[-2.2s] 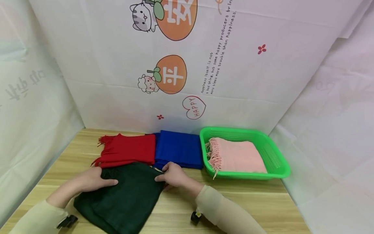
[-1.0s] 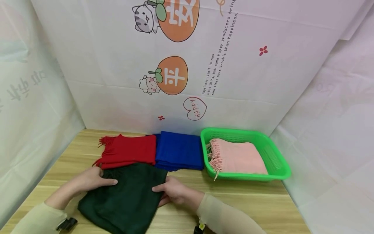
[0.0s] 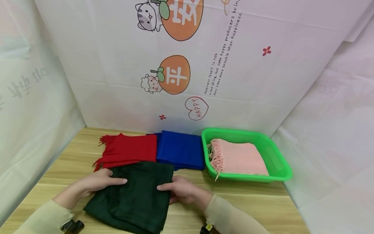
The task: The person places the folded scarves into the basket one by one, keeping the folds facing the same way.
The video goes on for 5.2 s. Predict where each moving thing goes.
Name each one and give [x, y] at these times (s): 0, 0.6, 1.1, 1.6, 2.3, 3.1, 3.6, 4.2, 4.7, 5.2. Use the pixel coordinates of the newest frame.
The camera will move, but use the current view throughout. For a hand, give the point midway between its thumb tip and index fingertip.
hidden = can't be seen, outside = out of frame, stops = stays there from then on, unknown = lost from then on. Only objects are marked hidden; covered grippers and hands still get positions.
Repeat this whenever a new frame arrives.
dark green folded scarf: [133, 196] [135, 196] [144, 195] [152, 196] [159, 196] [164, 190] [170, 181] [178, 171] [190, 162] [201, 156]
left hand: [123, 180] [122, 176] [129, 179] [135, 181] [140, 181] [143, 175] unknown
right hand: [161, 185] [162, 184] [168, 185] [176, 185] [182, 183] [188, 175] [194, 167] [202, 158] [212, 149] [222, 146]

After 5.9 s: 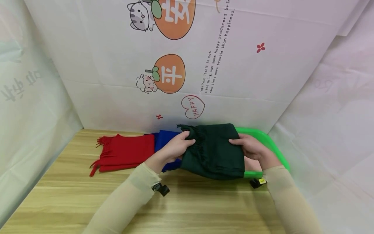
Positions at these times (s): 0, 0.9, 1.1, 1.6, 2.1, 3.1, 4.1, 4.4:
dark green folded scarf: [214, 151] [232, 150] [235, 150] [238, 149] [239, 148] [239, 150] [235, 152] [235, 152]
left hand: [197, 136] [216, 136] [219, 136] [223, 137] [225, 138] [223, 144] [222, 159] [218, 152]
right hand: [232, 139] [248, 136] [250, 136] [255, 136] [256, 136] [258, 139] [249, 146] [247, 144]

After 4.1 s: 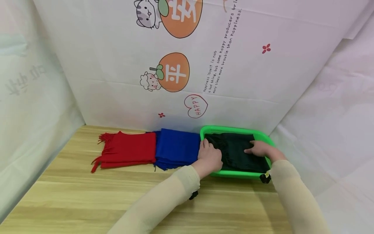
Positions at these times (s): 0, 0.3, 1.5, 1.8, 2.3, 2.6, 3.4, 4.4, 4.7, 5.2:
left hand: [223, 159] [220, 152] [171, 140] [161, 139] [149, 138] [143, 139] [132, 140] [120, 142] [118, 145] [116, 148]
right hand: [251, 146] [249, 145] [224, 137] [221, 136] [215, 135] [209, 136] [192, 140] [171, 142] [165, 143] [157, 142]

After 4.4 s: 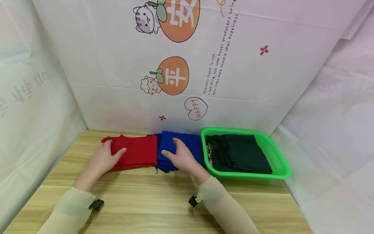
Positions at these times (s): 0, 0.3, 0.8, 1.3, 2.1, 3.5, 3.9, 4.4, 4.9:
red folded scarf: [129, 152] [129, 152] [130, 152] [130, 151] [129, 152] [122, 158] [120, 160] stops
left hand: [122, 145] [119, 147] [118, 151] [118, 152] [117, 149] [111, 151] [109, 154] stops
right hand: [172, 144] [166, 145] [158, 145] [155, 146] [155, 149] [145, 157] [142, 159] stops

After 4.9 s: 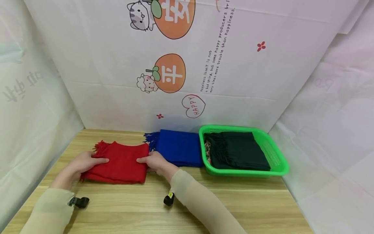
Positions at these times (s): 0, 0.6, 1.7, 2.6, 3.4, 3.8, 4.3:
red folded scarf: [117, 162] [119, 166] [123, 171] [132, 165] [146, 158] [153, 155] [165, 153]
left hand: [105, 156] [108, 160] [109, 162] [119, 156] [135, 149] [141, 147] [153, 144]
right hand: [141, 159] [142, 164] [146, 168] [156, 161] [169, 153] [176, 149] [188, 148]

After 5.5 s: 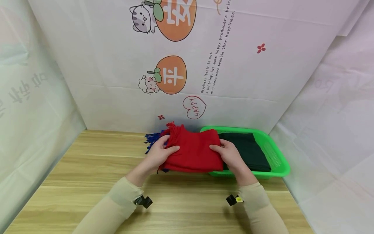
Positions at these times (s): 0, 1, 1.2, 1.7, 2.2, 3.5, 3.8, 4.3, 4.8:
red folded scarf: [192, 150] [211, 148] [213, 148] [223, 149] [231, 148] [240, 148] [239, 149] stops
left hand: [181, 141] [198, 140] [201, 141] [209, 140] [217, 139] [226, 141] [226, 142] [225, 144] unknown
right hand: [214, 145] [231, 141] [233, 141] [242, 141] [250, 139] [259, 139] [259, 141] [259, 144] [259, 146]

